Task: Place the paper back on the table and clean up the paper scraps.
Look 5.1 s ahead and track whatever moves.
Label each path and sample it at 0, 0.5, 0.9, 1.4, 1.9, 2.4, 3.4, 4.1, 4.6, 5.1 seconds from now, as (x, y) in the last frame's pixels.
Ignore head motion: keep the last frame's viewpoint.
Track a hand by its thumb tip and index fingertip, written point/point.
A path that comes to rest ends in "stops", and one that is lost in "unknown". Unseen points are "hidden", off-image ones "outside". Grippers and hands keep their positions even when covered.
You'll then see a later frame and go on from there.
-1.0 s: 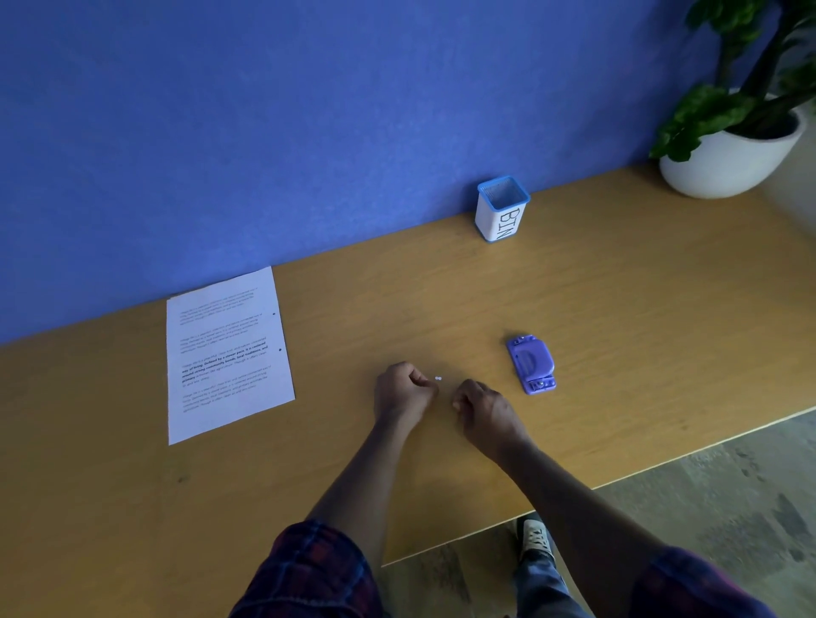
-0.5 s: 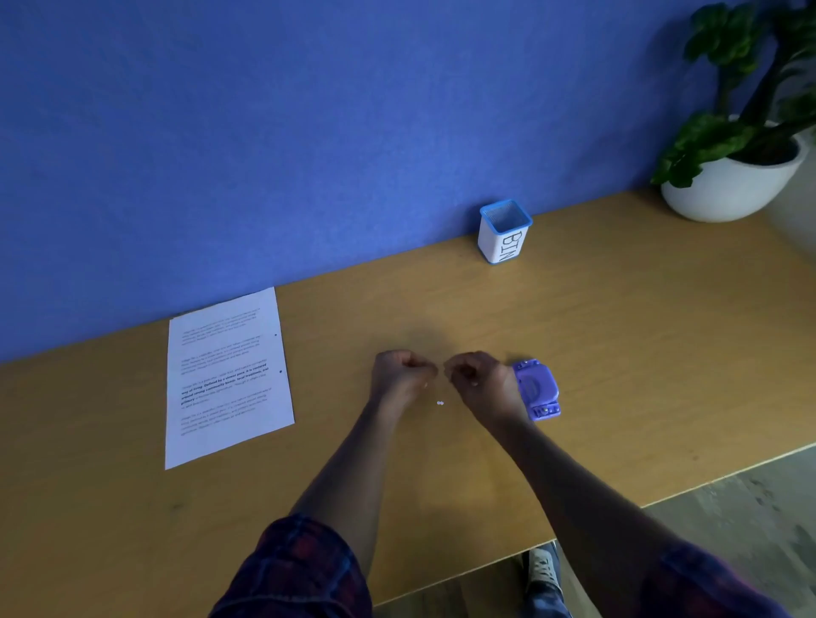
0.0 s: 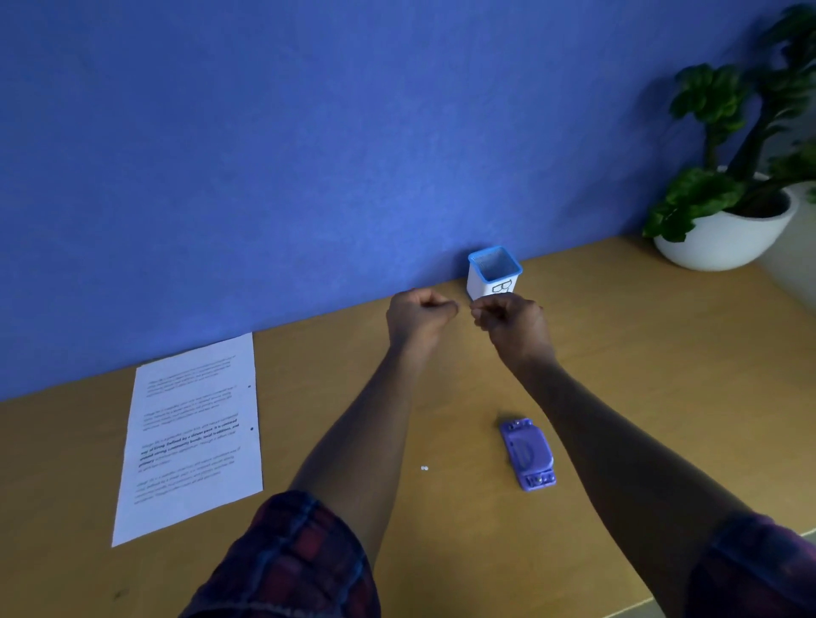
left hand: (456, 309)/(452, 310) (481, 261)/(478, 259) (482, 256)/(489, 254) (485, 261)/(491, 253) (472, 293)/(476, 297) (407, 428)/(413, 425) (418, 457)/(423, 455) (416, 451)/(410, 454) (409, 463)/(413, 453) (402, 469)/(402, 456)
right hand: (478, 313)/(474, 312) (515, 252)/(513, 249) (514, 254)/(511, 250) (521, 248)/(516, 243) (498, 295)/(498, 298) (454, 436)/(437, 429) (436, 463)/(428, 463) (444, 458)/(428, 459) (442, 460)/(429, 457) (433, 461)/(426, 458)

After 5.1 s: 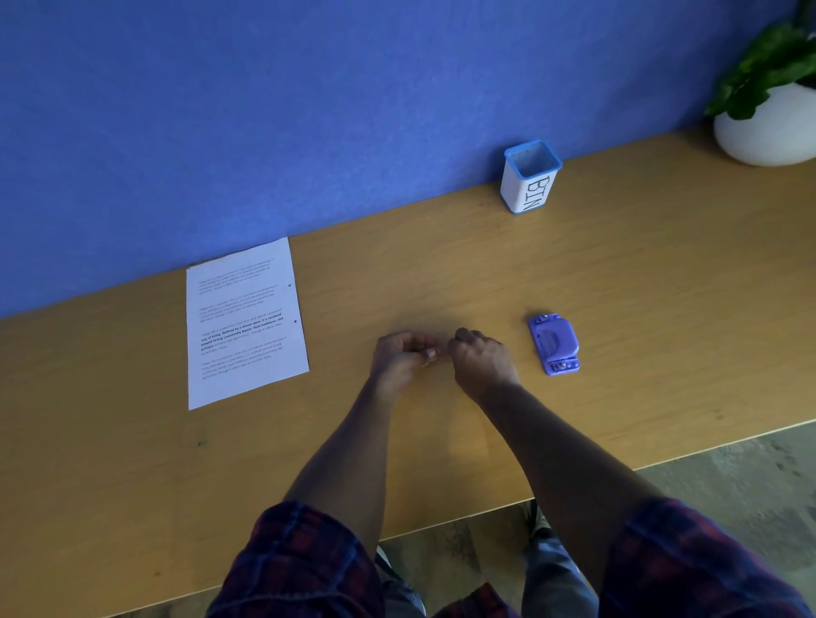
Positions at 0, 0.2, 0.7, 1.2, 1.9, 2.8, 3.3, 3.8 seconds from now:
tiny white paper scrap: hidden hidden hidden (471, 367) (466, 249) hidden hidden hidden
left hand: (431, 360)/(432, 350) (430, 362)/(432, 350) (428, 363)/(430, 351) (421, 365)/(426, 348) (441, 248)/(447, 238) (527, 147)/(532, 140) (531, 145)/(535, 135) (545, 144)/(531, 164)
right hand: (462, 354)/(454, 353) (464, 356)/(457, 352) (461, 372)/(459, 353) (482, 356)/(474, 353) (475, 247)/(474, 244) (550, 148)/(548, 142) (566, 145)/(561, 148) (557, 151)/(548, 159)

